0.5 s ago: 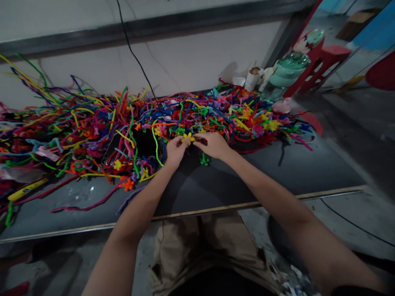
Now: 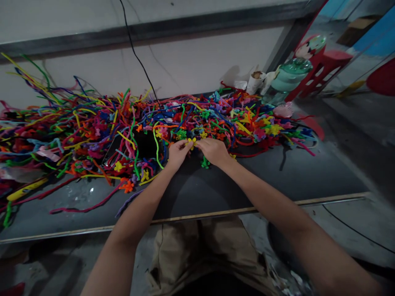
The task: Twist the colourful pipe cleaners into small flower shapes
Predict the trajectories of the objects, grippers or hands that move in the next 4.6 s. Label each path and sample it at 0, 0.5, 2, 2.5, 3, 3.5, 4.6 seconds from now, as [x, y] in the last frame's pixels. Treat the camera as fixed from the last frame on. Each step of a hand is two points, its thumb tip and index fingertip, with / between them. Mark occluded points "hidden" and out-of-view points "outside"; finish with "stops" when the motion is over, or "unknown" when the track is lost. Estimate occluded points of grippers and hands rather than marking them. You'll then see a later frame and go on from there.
yellow pipe cleaner flower: [192, 143] [191, 143] [197, 145] [199, 148] [197, 147] stops
left hand: [196, 142]/[192, 148] [196, 141]/[191, 150] [199, 147]/[197, 150] [201, 151]/[198, 153] [197, 147]/[196, 152] [197, 150]/[197, 153] [198, 151]/[197, 154]
right hand: [195, 146]/[193, 145] [196, 143]/[194, 143] [200, 149]/[197, 147] [197, 156]/[199, 152] [201, 144]/[199, 148] [196, 154]/[200, 152] [195, 154]/[200, 153]

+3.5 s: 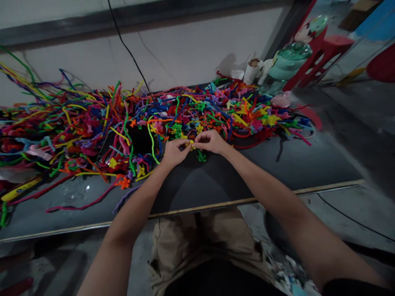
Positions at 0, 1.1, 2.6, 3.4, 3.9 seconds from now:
yellow pipe cleaner flower: [191, 144] [191, 144] hidden [186, 135] [190, 141]
left hand: [192, 144]/[192, 148] [193, 145]/[193, 148] [187, 137]/[184, 134] [189, 138]/[185, 131] [192, 142]/[195, 140]
right hand: [191, 148]/[195, 146] [190, 148]/[195, 147] [206, 151]/[163, 122] [190, 138]/[188, 138] [192, 145]/[191, 144]

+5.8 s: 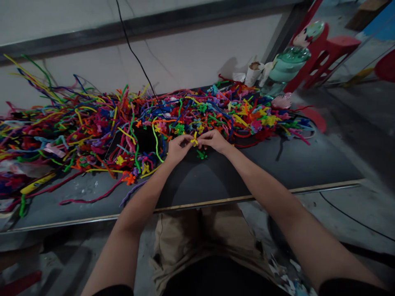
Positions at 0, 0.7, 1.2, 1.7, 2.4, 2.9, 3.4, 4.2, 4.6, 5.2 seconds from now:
right hand: [195, 142]/[195, 144] [194, 138]/[195, 140] [195, 139]/[194, 137] [194, 140]/[192, 141] [194, 135]/[193, 135] [193, 136]/[194, 138] [193, 137]/[194, 138] [195, 138]/[194, 136] [196, 137]/[191, 135] [193, 136]/[195, 134]

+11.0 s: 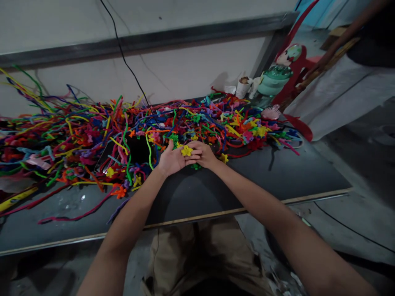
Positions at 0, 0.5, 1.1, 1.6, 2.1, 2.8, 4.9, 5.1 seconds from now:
yellow pipe cleaner flower: [186, 151] [184, 147] [186, 149] [185, 152] [187, 146] [186, 146] [178, 142] [174, 142]
left hand: [172, 136]/[196, 150] [165, 136]/[191, 141] [187, 146]/[187, 152] [190, 149]/[188, 156] [187, 147]/[188, 147] [186, 147]/[186, 144] [183, 144]/[181, 139] [179, 142]/[178, 142]
right hand: [189, 154]/[184, 149] [189, 149]/[185, 139] [187, 149]/[184, 148] [187, 152]/[186, 153] [190, 145]/[187, 146] [189, 145]/[188, 146] unknown

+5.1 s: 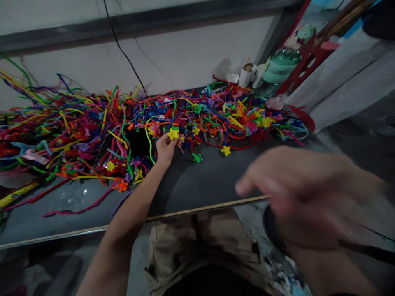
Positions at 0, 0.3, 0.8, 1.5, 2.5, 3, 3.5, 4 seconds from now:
yellow pipe cleaner flower: [173, 134] [171, 132] [157, 131] [195, 154] [175, 133] [185, 139] [184, 140] [183, 144]
red pipe cleaner flower: hidden hidden hidden [204, 130] [198, 123] [194, 138] [191, 139] [190, 140]
green pipe cleaner flower: [197, 158] [197, 158] [204, 143] [203, 151] [203, 151] hidden hidden hidden
left hand: [179, 133]/[178, 134] [177, 132]/[178, 137] [159, 130]/[163, 129] [189, 155]/[188, 157] [182, 135]/[181, 138] [189, 141]/[187, 148] [188, 142]/[186, 145] [189, 150]/[186, 149]
right hand: [258, 193]/[239, 181] [199, 151]/[189, 153] [204, 137]/[198, 138] [202, 128]/[199, 129] [197, 130]/[197, 131] [190, 141]/[189, 143] [188, 145]/[190, 151] [185, 152]/[186, 153]

